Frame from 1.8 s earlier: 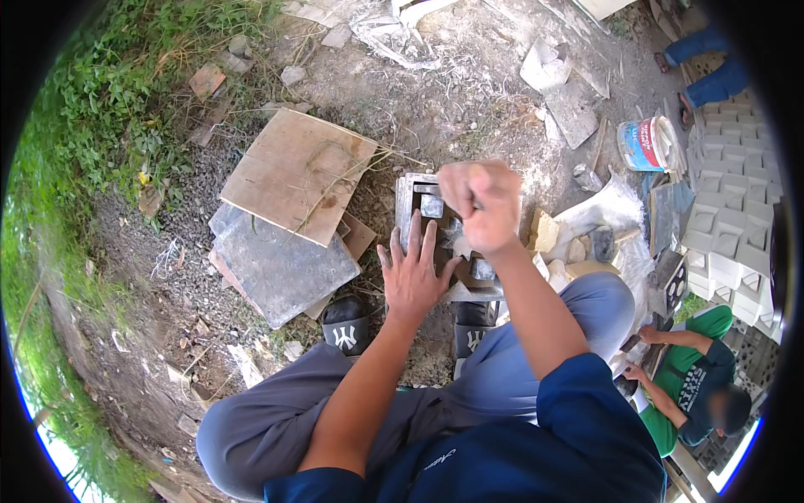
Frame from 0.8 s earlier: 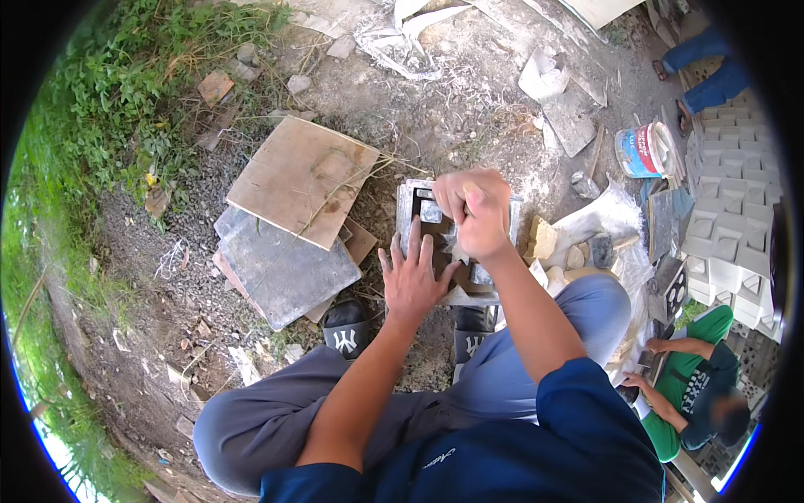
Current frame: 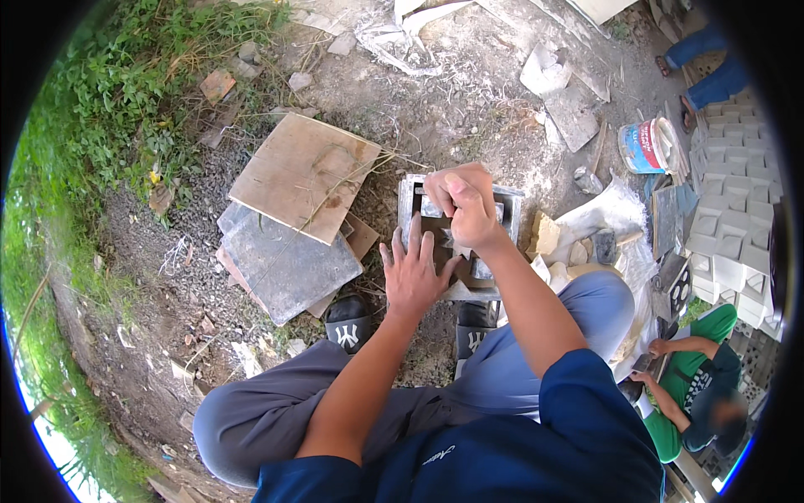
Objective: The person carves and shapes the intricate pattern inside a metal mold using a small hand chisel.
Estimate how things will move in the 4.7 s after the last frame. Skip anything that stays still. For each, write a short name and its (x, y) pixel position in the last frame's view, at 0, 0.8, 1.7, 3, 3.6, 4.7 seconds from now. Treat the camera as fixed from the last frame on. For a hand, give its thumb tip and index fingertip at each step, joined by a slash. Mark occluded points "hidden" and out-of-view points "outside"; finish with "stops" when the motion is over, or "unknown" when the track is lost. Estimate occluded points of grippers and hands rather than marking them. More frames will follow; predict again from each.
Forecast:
small metal hand chisel: hidden (532, 191) (478, 198) (508, 200) (494, 183) (488, 191)
right hand: (459, 179)/(459, 211) (498, 167)/(496, 178) (463, 165)/(466, 201) (487, 158)/(481, 195) (468, 151)/(476, 185) (459, 173)/(468, 182)

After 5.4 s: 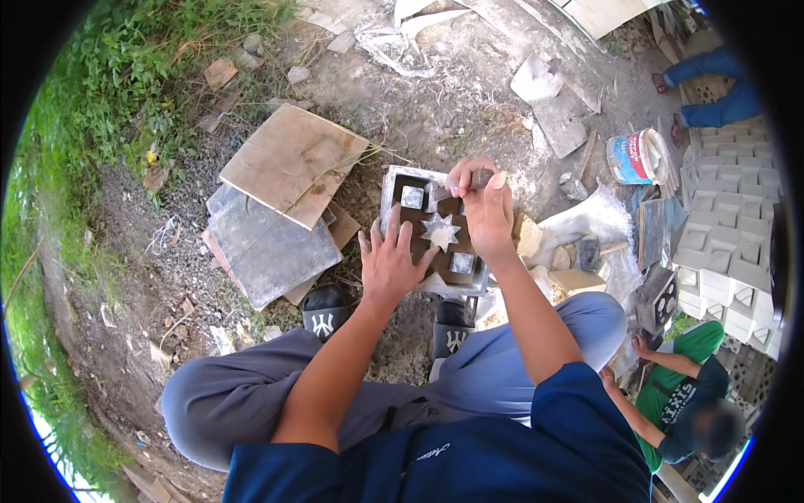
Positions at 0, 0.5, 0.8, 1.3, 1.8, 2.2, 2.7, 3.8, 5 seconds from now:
small metal hand chisel: (467, 184) (462, 188) (458, 194) (476, 194) (473, 188) (479, 191) (463, 190) (464, 200) (436, 208)
left hand: (435, 249)/(406, 223) (434, 251)/(405, 223) (433, 251)/(406, 223) (434, 251)/(404, 224) (433, 251)/(405, 225) (438, 251)/(409, 223) (435, 250)/(407, 224) (435, 251)/(389, 207) (439, 250)/(382, 201)
right hand: (507, 174)/(461, 185) (450, 184)/(452, 184) (436, 184)/(444, 195) (460, 184)/(464, 187) (458, 175)/(457, 183) (452, 178)/(454, 186) (450, 173)/(452, 182) (457, 184)/(461, 193) (471, 217)/(465, 188)

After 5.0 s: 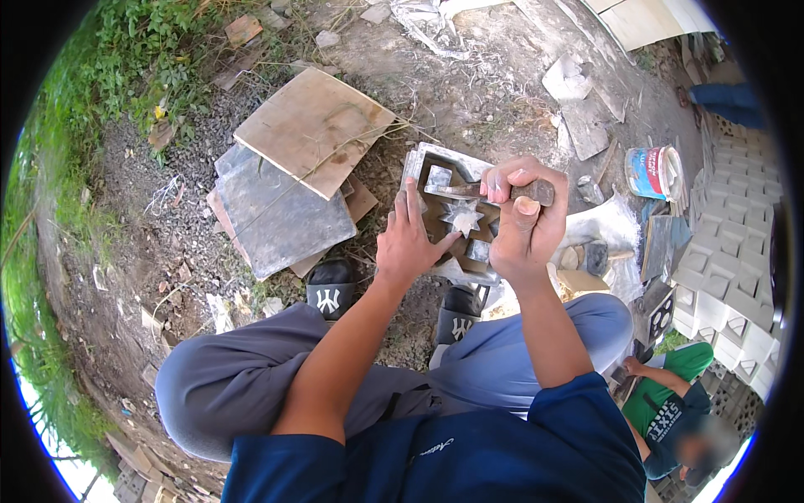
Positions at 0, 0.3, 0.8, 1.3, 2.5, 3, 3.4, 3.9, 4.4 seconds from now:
small metal hand chisel: (484, 192) (471, 192) (460, 187) (456, 194) (475, 206) (468, 200) (473, 210) (475, 214) (470, 216)
right hand: (521, 207)/(513, 176) (483, 192)/(473, 171) (465, 185)/(461, 174) (460, 196)/(456, 180) (481, 207)/(485, 188) (465, 203)/(474, 186) (465, 204)/(480, 192) (465, 204)/(485, 204) (467, 215)/(481, 209)

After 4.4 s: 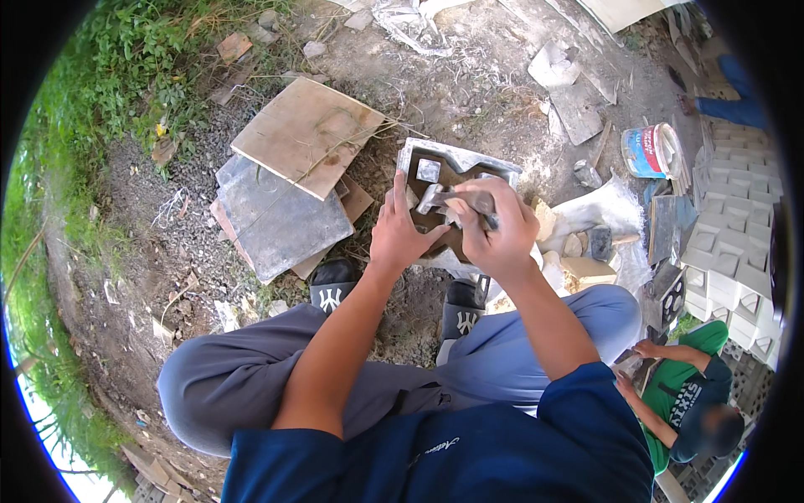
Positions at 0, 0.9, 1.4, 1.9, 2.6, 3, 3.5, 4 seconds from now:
right hand: (455, 198)/(467, 192) (448, 194)/(466, 200) (453, 200)/(469, 207) (448, 198)/(470, 207) (448, 194)/(467, 198) (454, 198)/(473, 195) (465, 212)/(472, 199) (468, 234)/(476, 223)

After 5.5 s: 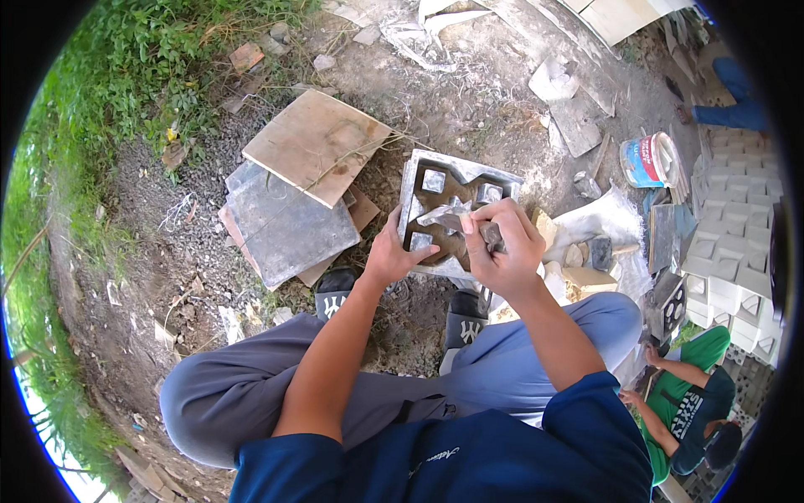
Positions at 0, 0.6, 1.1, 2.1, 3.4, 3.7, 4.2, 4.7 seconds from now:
small metal hand chisel: (457, 224) (456, 235) (447, 243) (444, 228) (454, 219) (457, 229) (459, 233) (483, 228)
right hand: (454, 216)/(471, 220) (461, 230)/(474, 238) (450, 247)/(471, 257) (448, 222)/(465, 230) (456, 227)/(469, 222) (448, 230)/(462, 224) (449, 231)/(474, 229) (489, 213)/(512, 228)

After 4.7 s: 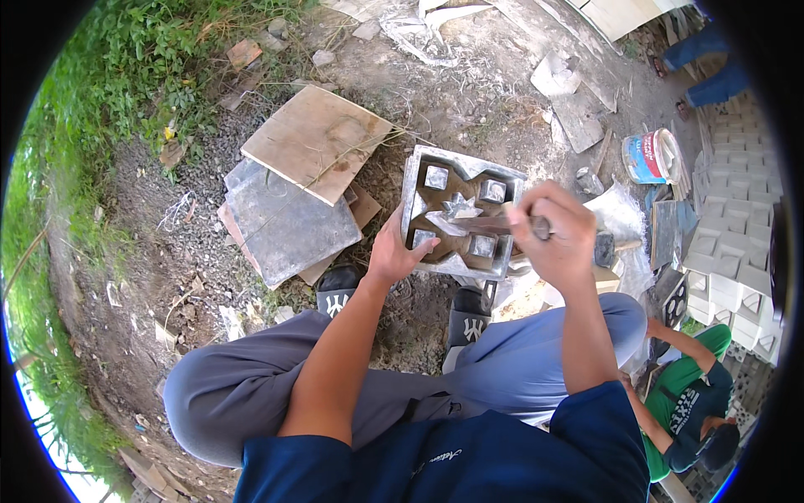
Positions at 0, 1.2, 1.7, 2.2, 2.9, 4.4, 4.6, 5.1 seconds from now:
small metal hand chisel: (490, 225) (472, 120) hidden hidden hidden (547, 280) (530, 275) (512, 254)
left hand: (435, 241)/(404, 200) (435, 246)/(407, 203) (436, 244)/(408, 205) (433, 240)/(409, 208) (433, 243)/(407, 206) (422, 201)/(398, 207) stops
right hand: (497, 210)/(520, 224) (530, 80)/(513, 136) (443, 104)/(457, 156) (416, 106)/(441, 155) (413, 130)/(441, 167) (608, 279)/(576, 305) (575, 274)/(552, 301) (546, 257)/(532, 288)

